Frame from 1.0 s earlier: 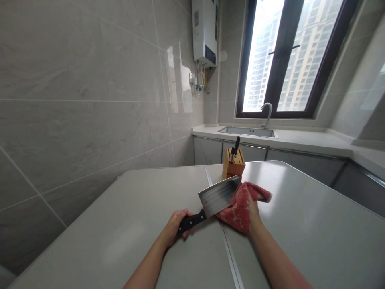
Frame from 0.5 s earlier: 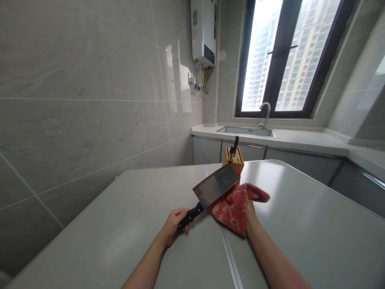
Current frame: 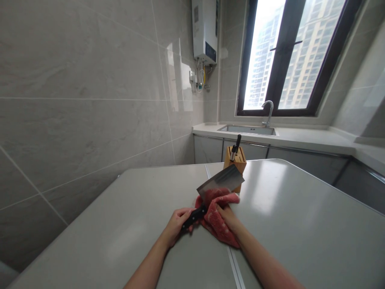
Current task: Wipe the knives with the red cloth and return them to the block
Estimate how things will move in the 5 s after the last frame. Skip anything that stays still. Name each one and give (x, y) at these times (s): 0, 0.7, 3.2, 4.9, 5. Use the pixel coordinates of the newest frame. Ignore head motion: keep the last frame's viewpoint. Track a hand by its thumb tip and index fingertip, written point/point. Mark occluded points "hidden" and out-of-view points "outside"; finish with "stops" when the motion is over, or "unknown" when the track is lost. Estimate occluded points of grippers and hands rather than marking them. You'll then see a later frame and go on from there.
steel cleaver with black handle: (217, 187) (221, 185) (225, 188) (228, 182) (229, 182)
left hand: (193, 209)/(200, 212) (204, 222)/(203, 225) (203, 222)/(200, 226) (191, 206)/(199, 226) (191, 206)/(198, 228)

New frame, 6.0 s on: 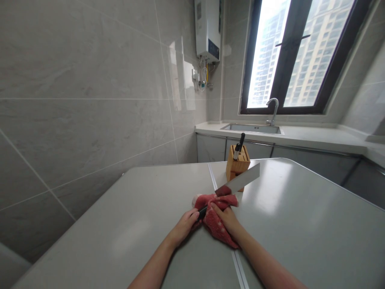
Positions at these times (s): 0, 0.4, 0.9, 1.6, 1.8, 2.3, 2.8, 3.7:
steel cleaver with black handle: (233, 185) (236, 188) (234, 185) (229, 182) (228, 182) (227, 182) (225, 182) (224, 183)
left hand: (202, 211)/(203, 218) (202, 213)/(204, 218) (200, 209)/(200, 219) (200, 208)/(200, 225) (199, 209)/(201, 225) (200, 210)/(201, 220) (201, 212)/(202, 218) (200, 209)/(199, 218)
right hand: (211, 203)/(210, 201) (207, 211)/(207, 206) (206, 210)/(207, 206) (204, 216)/(205, 213) (203, 218)/(204, 216) (206, 214)/(206, 212) (211, 205)/(209, 204) (214, 199)/(213, 198)

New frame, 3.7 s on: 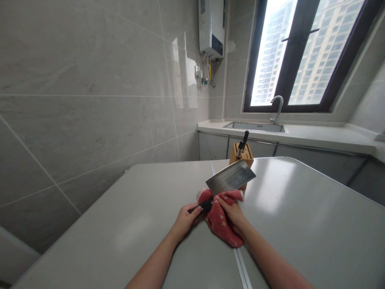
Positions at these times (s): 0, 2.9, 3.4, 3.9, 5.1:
steel cleaver with black handle: (227, 181) (223, 193) (222, 189) (225, 189) hidden
red patterned cloth: (220, 217) hidden hidden (232, 211) hidden
left hand: (202, 206)/(202, 214) (192, 201)/(192, 206) (191, 200)/(191, 209) (196, 203)/(195, 209) unknown

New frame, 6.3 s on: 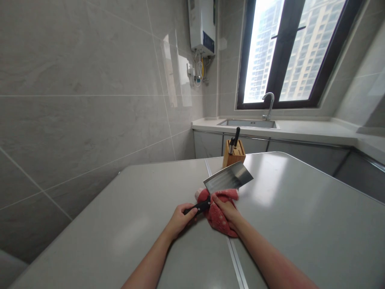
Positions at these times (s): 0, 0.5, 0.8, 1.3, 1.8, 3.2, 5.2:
steel cleaver with black handle: (224, 181) (226, 181) (224, 181) (223, 181) (221, 181) (236, 183) (233, 178)
left hand: (198, 208)/(199, 213) (202, 214)/(201, 217) (199, 207)/(199, 212) (197, 206)/(197, 210) (196, 205)/(196, 210) (190, 199)/(196, 217) (203, 213)/(199, 221)
right hand: (212, 195)/(212, 199) (213, 193)/(213, 197) (212, 194)/(212, 196) (211, 195)/(210, 198) (211, 199)/(208, 200) (210, 199)/(206, 207) (208, 207)/(206, 208)

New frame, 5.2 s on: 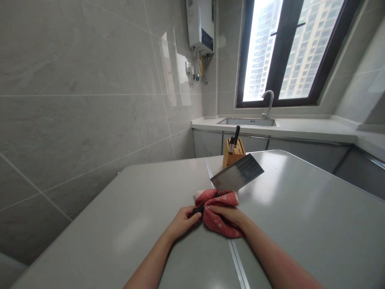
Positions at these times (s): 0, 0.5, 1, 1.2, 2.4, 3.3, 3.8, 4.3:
left hand: (203, 213)/(199, 221) (199, 209)/(197, 217) (199, 209)/(196, 216) (201, 212)/(198, 219) (204, 218)/(200, 221) (205, 220)/(200, 223) (201, 214)/(198, 222) (197, 207)/(199, 212)
right hand: (208, 207)/(206, 207) (208, 208)/(208, 208) (209, 204)/(208, 205) (211, 196)/(209, 198) unknown

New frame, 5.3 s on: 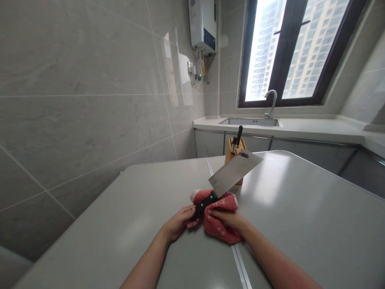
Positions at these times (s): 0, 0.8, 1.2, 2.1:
steel cleaver with black handle: (231, 175) (241, 184) (239, 184) (230, 177)

